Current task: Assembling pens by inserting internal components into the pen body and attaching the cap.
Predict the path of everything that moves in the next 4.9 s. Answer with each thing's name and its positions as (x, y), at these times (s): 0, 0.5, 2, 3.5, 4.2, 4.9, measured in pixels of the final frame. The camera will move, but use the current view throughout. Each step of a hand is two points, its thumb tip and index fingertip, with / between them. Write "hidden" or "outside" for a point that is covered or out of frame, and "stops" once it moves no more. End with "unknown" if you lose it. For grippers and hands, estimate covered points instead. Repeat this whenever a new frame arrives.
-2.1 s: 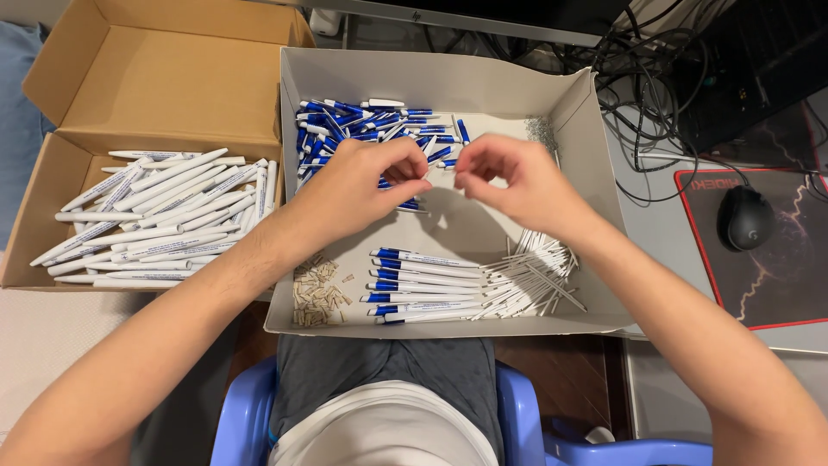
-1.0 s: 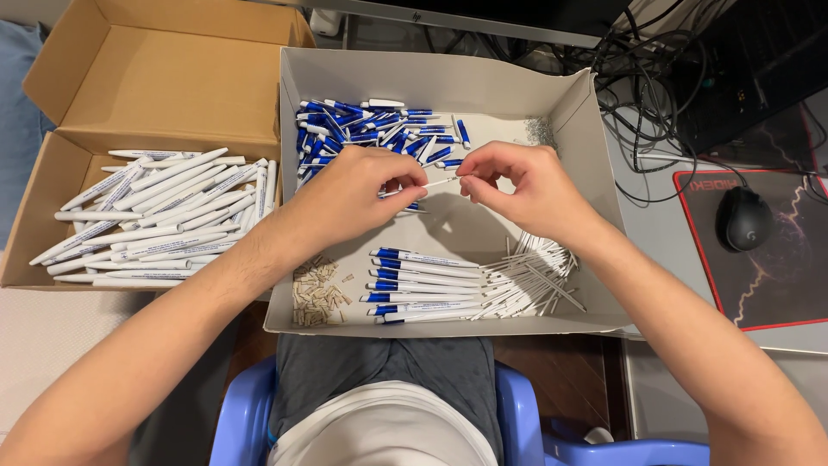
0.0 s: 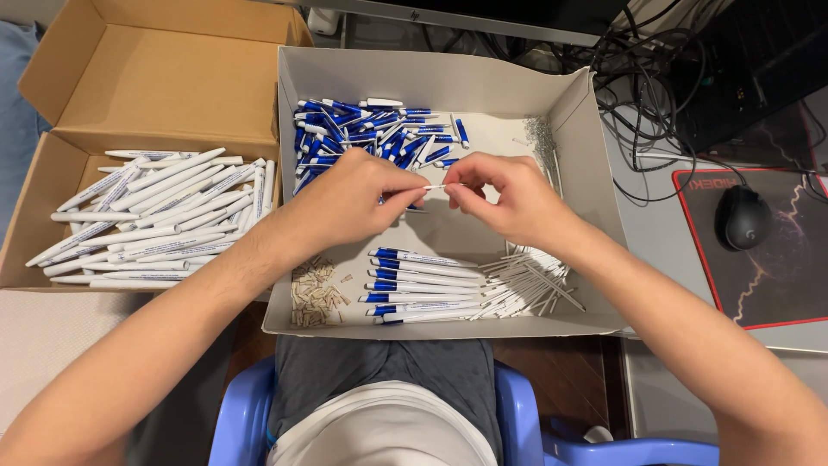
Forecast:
thin white ink refill: (436, 188) (439, 194) (455, 156) (425, 139) (474, 199) (468, 171)
left hand: (417, 192)/(425, 203) (420, 197)/(438, 197) (385, 220)/(398, 206) (396, 167)/(402, 179) (230, 209)/(224, 209) (307, 152)/(302, 132)
right hand: (453, 189)/(447, 188) (448, 191)/(449, 208) (483, 170)/(465, 172) (426, 148)/(407, 141) (468, 190)/(462, 202) (472, 176)/(455, 180)

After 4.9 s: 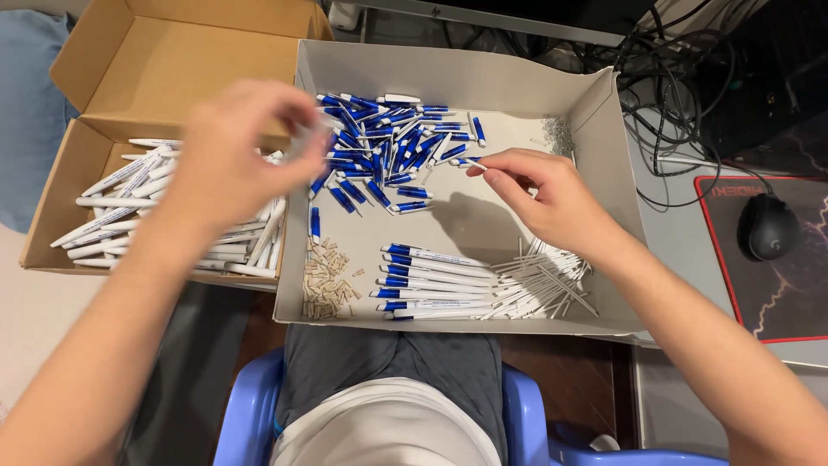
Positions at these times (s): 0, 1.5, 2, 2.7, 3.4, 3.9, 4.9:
white pen barrel: (305, 136) (422, 177) (412, 149) (401, 150) (393, 156) (390, 144) (399, 156)
blue and white pen cap: (410, 207) (410, 207) (410, 207) (410, 207) (406, 206) (445, 151) (423, 164)
left hand: (324, 144)/(320, 124) (435, 186)/(446, 172) (408, 161)/(430, 135) (407, 165)/(428, 146) (401, 154)/(418, 140) (398, 146)/(419, 137) (420, 168)/(429, 156)
right hand: (488, 173)/(471, 177) (521, 121)/(477, 105) (442, 181)/(435, 177) (548, 121)/(551, 123) (423, 216)/(417, 200) (458, 157)/(440, 140) (439, 153)/(419, 166)

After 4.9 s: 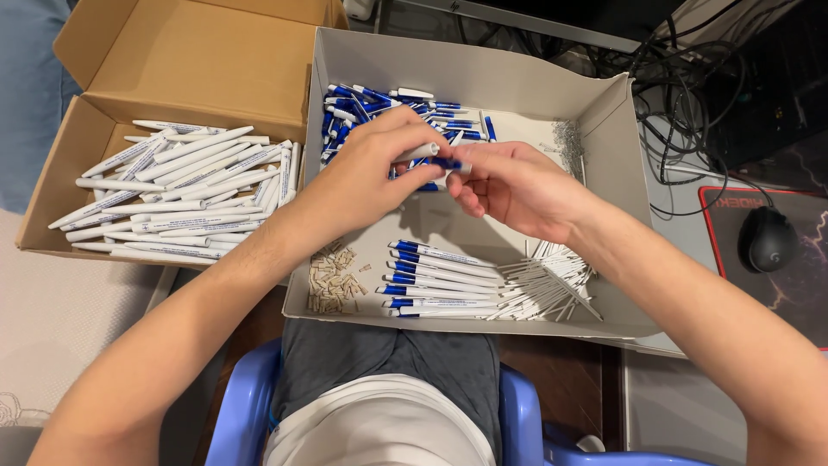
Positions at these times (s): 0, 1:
white pen barrel: (417, 153) (405, 136)
blue and white pen cap: (444, 163) (404, 249)
left hand: (437, 167)/(447, 155) (430, 152)/(439, 136)
right hand: (456, 152)/(434, 164) (388, 257)/(390, 249)

